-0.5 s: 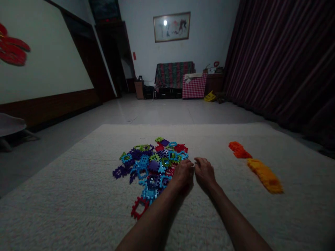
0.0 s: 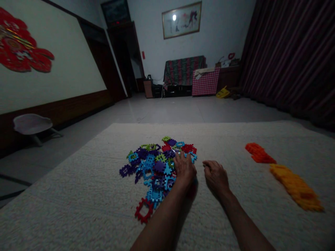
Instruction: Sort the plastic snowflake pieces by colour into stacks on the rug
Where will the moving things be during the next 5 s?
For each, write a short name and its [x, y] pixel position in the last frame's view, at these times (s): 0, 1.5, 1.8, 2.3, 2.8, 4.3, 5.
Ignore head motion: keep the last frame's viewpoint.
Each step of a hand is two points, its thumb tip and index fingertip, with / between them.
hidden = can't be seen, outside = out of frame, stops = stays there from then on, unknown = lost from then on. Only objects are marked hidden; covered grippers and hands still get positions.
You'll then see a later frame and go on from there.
left hand: [190, 163]/[190, 156] [178, 154]/[183, 150] [169, 153]/[173, 148] [177, 158]/[180, 154] [165, 156]/[168, 151] [185, 161]/[184, 160] [179, 151]/[181, 149]
right hand: [207, 167]/[202, 164] [202, 170]/[194, 166] [201, 169]/[194, 166] [194, 171]/[191, 164] [194, 170]/[192, 165] [194, 170]/[192, 164] [196, 166]/[195, 156]

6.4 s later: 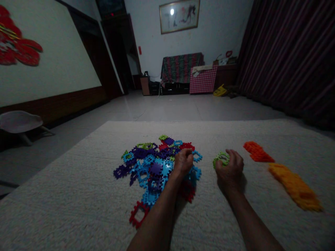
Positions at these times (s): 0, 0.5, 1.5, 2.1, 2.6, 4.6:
green snowflake frame piece: [163, 137] [164, 137] [215, 159] hidden hidden hidden
green snowflake frame piece: [148, 146] [148, 146] [148, 146] [147, 146] [156, 141] hidden
left hand: [190, 155]/[194, 152] [163, 139]/[162, 135] [211, 152]/[208, 146] [147, 147]/[145, 144] [155, 138]/[157, 133] unknown
right hand: [221, 160]/[226, 150] [216, 165]/[212, 156] [216, 163]/[217, 152] [214, 163]/[214, 157] [215, 163]/[214, 156] [213, 161]/[212, 156]

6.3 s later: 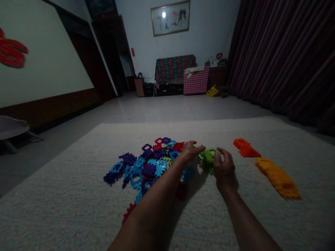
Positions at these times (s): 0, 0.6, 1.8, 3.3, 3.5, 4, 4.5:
left hand: [203, 148]/[196, 142] [157, 156]/[159, 152] [148, 152]/[150, 150] [204, 152]/[199, 155] [194, 150]/[194, 150] [165, 161]/[171, 150] [166, 163]/[169, 153]
right hand: [217, 153]/[216, 148] [204, 159]/[203, 155] [204, 159]/[203, 154] [218, 153]/[217, 149] [209, 156]/[208, 152] [204, 160]/[204, 155] [204, 160]/[204, 155]

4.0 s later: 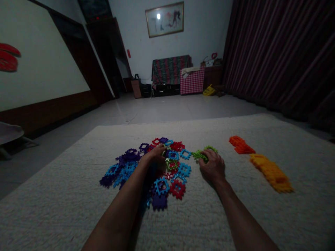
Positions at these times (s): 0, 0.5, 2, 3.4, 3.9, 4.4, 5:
green snowflake frame piece: [165, 149] [167, 148] [167, 143] [215, 146] [213, 150] hidden hidden
green snowflake frame piece: [172, 165] [172, 165] [172, 165] [173, 167] [174, 158] hidden hidden
left hand: [162, 161]/[168, 150] [164, 163]/[167, 152] [169, 150]/[166, 142] [167, 159]/[169, 154] [176, 160]/[174, 158] [207, 155]/[201, 147] [201, 148]/[197, 141]
right hand: [201, 158]/[201, 153] [201, 158]/[200, 153] [206, 154]/[206, 149] [218, 149]/[216, 152] [220, 149]/[223, 148] [222, 150]/[222, 147] [220, 148]/[221, 146]

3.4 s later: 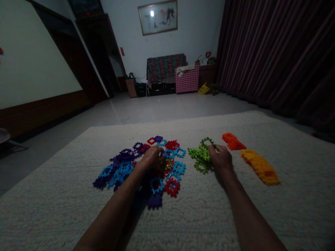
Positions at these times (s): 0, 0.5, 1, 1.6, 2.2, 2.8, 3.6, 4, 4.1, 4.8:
green snowflake frame piece: [167, 165] [168, 157] hidden hidden hidden hidden hidden hidden hidden hidden
green snowflake frame piece: hidden hidden hidden hidden hidden hidden hidden [205, 148] [205, 146] [208, 142]
left hand: [162, 158]/[163, 153] [170, 158]/[169, 157] [201, 152]/[195, 144] [195, 146]/[192, 139] [185, 146]/[184, 140] [200, 146]/[203, 146] [195, 145]/[199, 142] [194, 144]/[197, 140] stops
right hand: [211, 146]/[209, 149] [213, 146]/[216, 145] [215, 147]/[215, 144] [213, 145]/[214, 143] [221, 146]/[220, 144] [211, 144]/[215, 142] [212, 150]/[209, 144] [207, 152]/[202, 150] [208, 149]/[203, 148] [207, 144]/[211, 138]

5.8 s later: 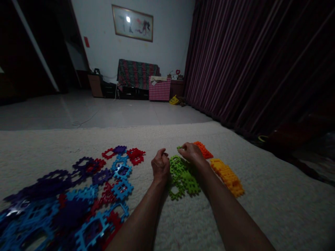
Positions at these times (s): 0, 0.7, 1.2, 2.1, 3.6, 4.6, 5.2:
green snowflake frame piece: hidden [176, 164] [173, 150] [183, 145] [182, 149] hidden hidden
green snowflake frame piece: hidden hidden hidden hidden [180, 171] [182, 148] [182, 148]
left hand: [163, 156]/[166, 149] [161, 155]/[162, 149] [169, 153]/[171, 156] [164, 154]/[167, 150] [161, 154]/[163, 149] stops
right hand: [179, 151]/[182, 150] [178, 165]/[178, 164] [175, 148]/[175, 148] [180, 144]/[185, 143] [179, 177]/[179, 166] [185, 153]/[180, 143] [179, 151]/[184, 142]

